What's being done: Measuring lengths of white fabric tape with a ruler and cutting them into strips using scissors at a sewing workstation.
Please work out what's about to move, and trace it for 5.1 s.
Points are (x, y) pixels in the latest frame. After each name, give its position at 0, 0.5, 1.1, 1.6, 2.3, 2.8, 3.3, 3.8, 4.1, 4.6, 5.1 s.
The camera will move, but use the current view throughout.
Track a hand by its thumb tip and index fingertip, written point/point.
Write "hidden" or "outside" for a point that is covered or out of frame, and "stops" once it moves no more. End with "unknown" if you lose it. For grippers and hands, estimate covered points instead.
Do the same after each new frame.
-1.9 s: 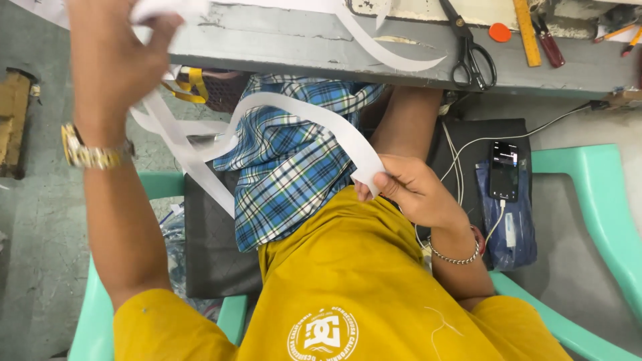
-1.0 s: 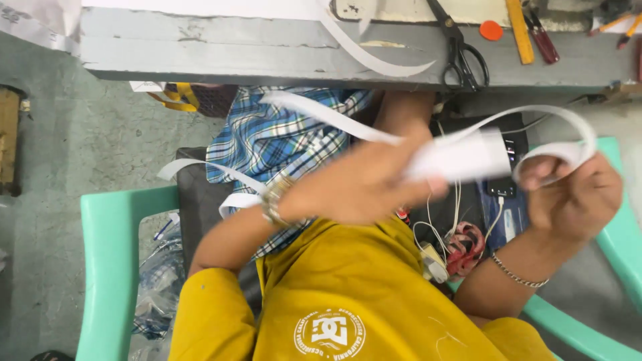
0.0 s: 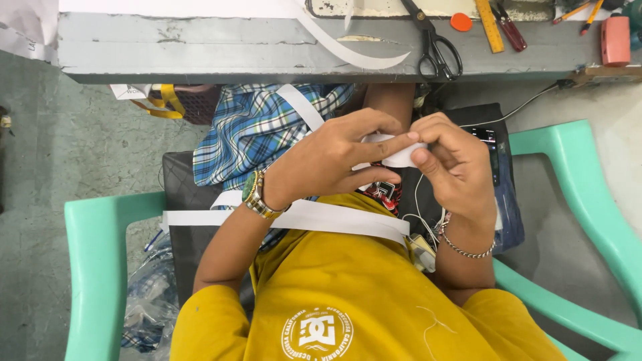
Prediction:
white fabric tape strip: (401, 155) (391, 167) (392, 155) (444, 106) (423, 150) (386, 154) (447, 131) (444, 128) (419, 137) (329, 195) (407, 147)
left hand: (397, 175)/(416, 139) (384, 169)/(402, 153) (362, 152)/(378, 137) (371, 170)/(379, 175) (384, 131)/(384, 133) (335, 98)/(337, 99) (393, 223)/(388, 208) (384, 221)/(378, 239) (375, 234)/(392, 256) (293, 122)/(362, 104) (344, 184)/(383, 186)
right hand: (413, 153)/(409, 152) (400, 171)/(388, 176) (420, 165)/(406, 181) (469, 132)/(446, 125) (459, 182)/(435, 198) (431, 201)/(412, 214) (508, 132)/(491, 121) (507, 125)/(488, 109) (422, 153)/(400, 131) (351, 210)/(348, 217) (426, 165)/(407, 176)

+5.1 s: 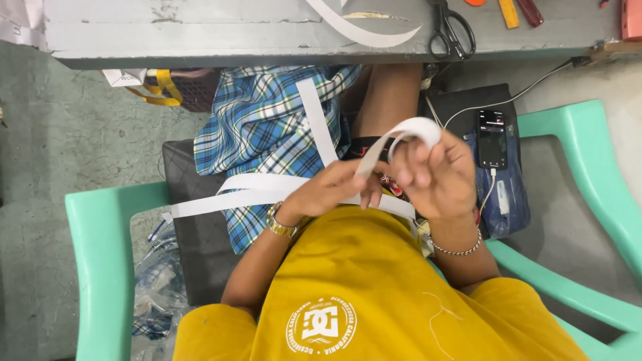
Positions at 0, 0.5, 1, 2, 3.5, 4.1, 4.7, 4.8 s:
white fabric tape strip: (416, 128) (467, 106) (389, 137) (368, 177) (375, 171) (383, 156) (363, 169) (362, 170)
left hand: (351, 169)/(390, 171) (376, 170)/(380, 190) (358, 201)/(370, 220) (339, 168)/(369, 170) (353, 164)/(369, 143) (365, 179)/(373, 165) (341, 177)/(359, 172) (341, 178)/(359, 173)
right hand: (436, 147)/(416, 159) (458, 129)/(458, 86) (378, 181)/(372, 126) (409, 201)/(360, 183) (380, 188)/(366, 196) (383, 214)/(365, 145) (356, 194)/(346, 172) (356, 193)/(345, 174)

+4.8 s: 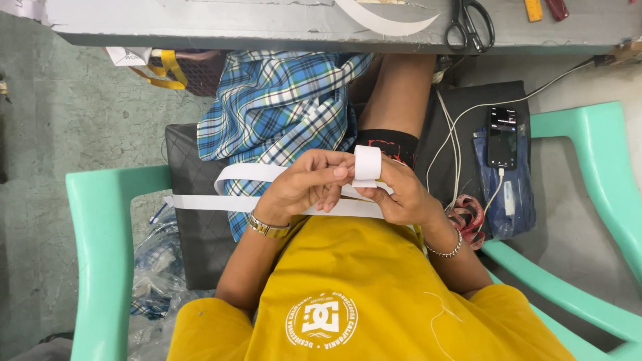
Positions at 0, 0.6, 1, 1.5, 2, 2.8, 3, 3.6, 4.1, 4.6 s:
white fabric tape strip: (368, 163) (363, 173) (361, 154) (373, 129) (327, 114) (371, 120) (390, 87) (465, 22) (463, 49) (420, 17)
left hand: (345, 171)/(365, 166) (381, 195)/(387, 155) (375, 161)/(379, 142) (370, 142)/(353, 116) (329, 118)/(324, 124) (376, 143)/(372, 140) (391, 107)/(383, 109) (454, 36)/(451, 43) (452, 64)/(446, 65) (418, 30)/(411, 37)
right hand: (361, 187)/(350, 167) (361, 188)/(351, 183) (371, 166)/(372, 155) (369, 146)/(378, 145) (383, 138)/(384, 129) (383, 128)/(384, 105) (405, 100)/(407, 80) (477, 34)/outside (457, 66)/(462, 61) (464, 30)/(473, 4)

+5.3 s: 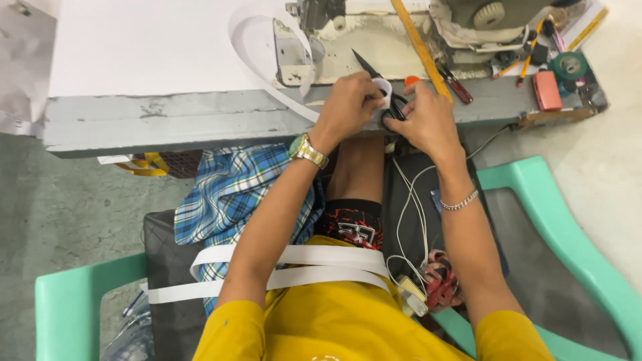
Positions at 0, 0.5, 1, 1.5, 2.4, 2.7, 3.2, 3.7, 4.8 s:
white fabric tape strip: (382, 93) (369, 91) (371, 91) (372, 92) hidden hidden hidden (358, 101) (358, 101)
white fabric tape strip: (316, 255) (316, 255) (316, 255) (316, 255) (316, 255) (342, 258) (299, 220) (391, 201) (357, 233)
black scissors: (391, 95) (384, 94) (384, 96) (385, 100) hidden hidden (383, 107) stops
left hand: (382, 101)/(380, 102) (360, 97)/(349, 107) (362, 106)/(359, 103) (361, 108)/(362, 103) (334, 161)/(331, 163) (327, 256)/(323, 243) (265, 214)/(262, 199) (333, 260)/(336, 252) (309, 317)/(342, 271)
right hand: (386, 123)/(407, 95) (378, 122)/(398, 101) (383, 121)/(397, 101) (384, 122)/(395, 104) (387, 243)/(385, 226) (380, 270)/(375, 250) (365, 247)/(362, 257) (451, 197)/(444, 178) (381, 262)/(364, 251)

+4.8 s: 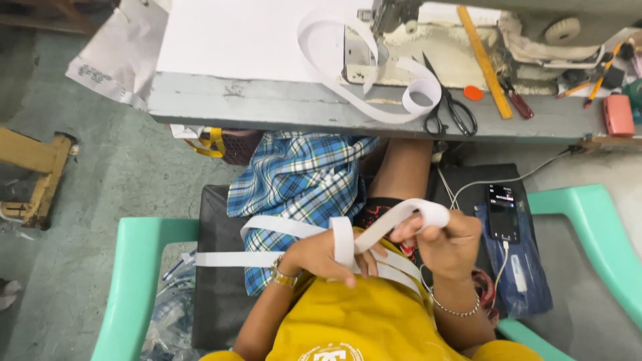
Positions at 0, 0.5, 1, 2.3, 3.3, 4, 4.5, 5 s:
white fabric tape strip: (406, 209) (426, 192) (368, 210) (363, 207) (385, 197) (360, 219) (373, 216) (388, 194)
left hand: (349, 281)/(383, 249) (336, 293)/(375, 262) (295, 230)/(309, 204) (362, 257)/(369, 284) (376, 241)/(368, 254) (360, 222)/(372, 203) (361, 221)/(372, 207) (377, 219)/(387, 208)
right hand: (429, 234)/(411, 227) (492, 165)/(471, 155) (383, 213)/(388, 229) (361, 204)/(354, 197) (386, 206)/(373, 195) (366, 225)/(360, 236) (385, 215)/(372, 228) (398, 199)/(381, 191)

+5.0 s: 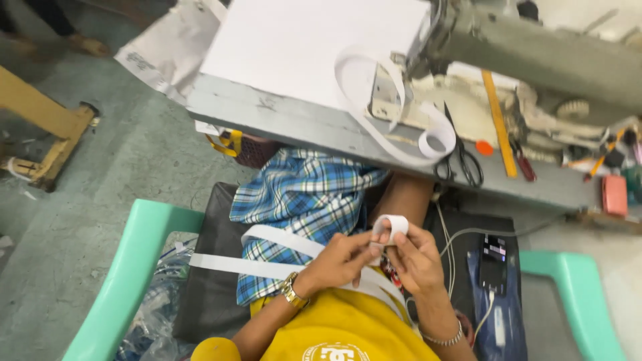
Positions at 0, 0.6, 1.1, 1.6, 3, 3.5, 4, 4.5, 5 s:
white fabric tape strip: (391, 229) (371, 224) (342, 244) (355, 231) (350, 220) (348, 216) (347, 219) (371, 220) (426, 162)
left hand: (376, 249)/(387, 240) (368, 243)/(367, 246) (343, 263)/(361, 225) (350, 209)/(364, 216) (354, 193)/(354, 217) (351, 192)/(351, 215) (346, 186)/(364, 208) (360, 203)/(395, 196) (352, 186)/(371, 190)
right hand: (399, 234)/(384, 223) (362, 249)/(358, 225) (349, 252)/(339, 254) (358, 237)/(349, 238) unknown

